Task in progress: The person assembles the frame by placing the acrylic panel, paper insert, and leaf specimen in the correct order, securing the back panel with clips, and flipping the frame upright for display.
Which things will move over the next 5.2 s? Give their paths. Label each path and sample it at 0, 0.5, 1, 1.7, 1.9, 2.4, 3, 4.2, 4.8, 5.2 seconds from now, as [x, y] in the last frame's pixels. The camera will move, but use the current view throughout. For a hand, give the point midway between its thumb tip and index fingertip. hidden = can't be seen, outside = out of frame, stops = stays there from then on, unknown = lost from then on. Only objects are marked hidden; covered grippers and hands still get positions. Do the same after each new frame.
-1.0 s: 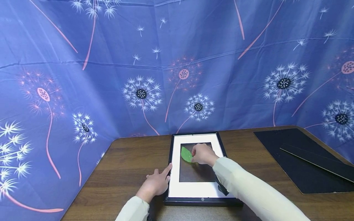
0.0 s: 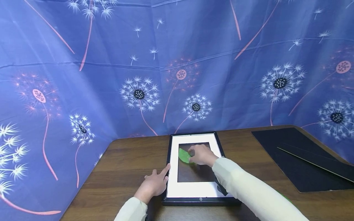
right hand: [192, 158] [189, 161] [188, 160] [196, 155] [201, 153] [215, 154] [234, 155] [272, 185] [272, 199] [274, 207]

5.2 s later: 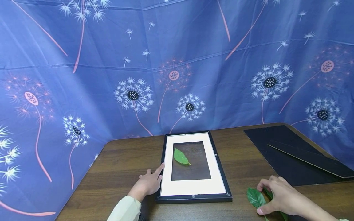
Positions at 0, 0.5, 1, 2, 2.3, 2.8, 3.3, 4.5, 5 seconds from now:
small dark green leaf: [256, 198] [254, 196] [249, 194] [242, 180] [239, 171] [235, 162] [228, 159] [202, 149] [196, 150]
right hand: [263, 202] [264, 203] [260, 203] [253, 190] [249, 182] [246, 173] [239, 170] [214, 155] [207, 155]

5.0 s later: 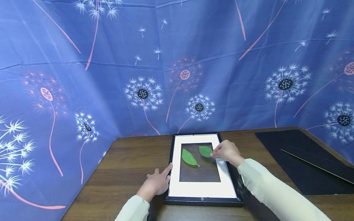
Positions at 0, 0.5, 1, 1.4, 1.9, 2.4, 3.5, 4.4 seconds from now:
small dark green leaf: [206, 152] [201, 152] stops
right hand: [217, 158] [212, 159] [210, 159] [210, 158] [207, 157] [204, 156] [208, 154] [222, 154]

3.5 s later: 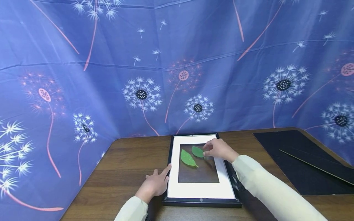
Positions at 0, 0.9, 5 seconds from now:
right hand: [207, 154] [221, 154] unknown

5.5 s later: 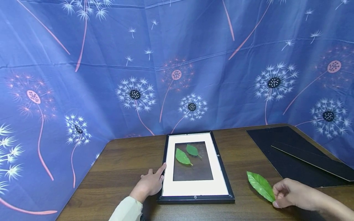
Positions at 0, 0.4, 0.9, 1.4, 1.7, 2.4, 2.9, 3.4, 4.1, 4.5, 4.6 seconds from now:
long green leaf: hidden [256, 177] [240, 165] [222, 159] [211, 159] [197, 163] [195, 164] [195, 164] [201, 166] stops

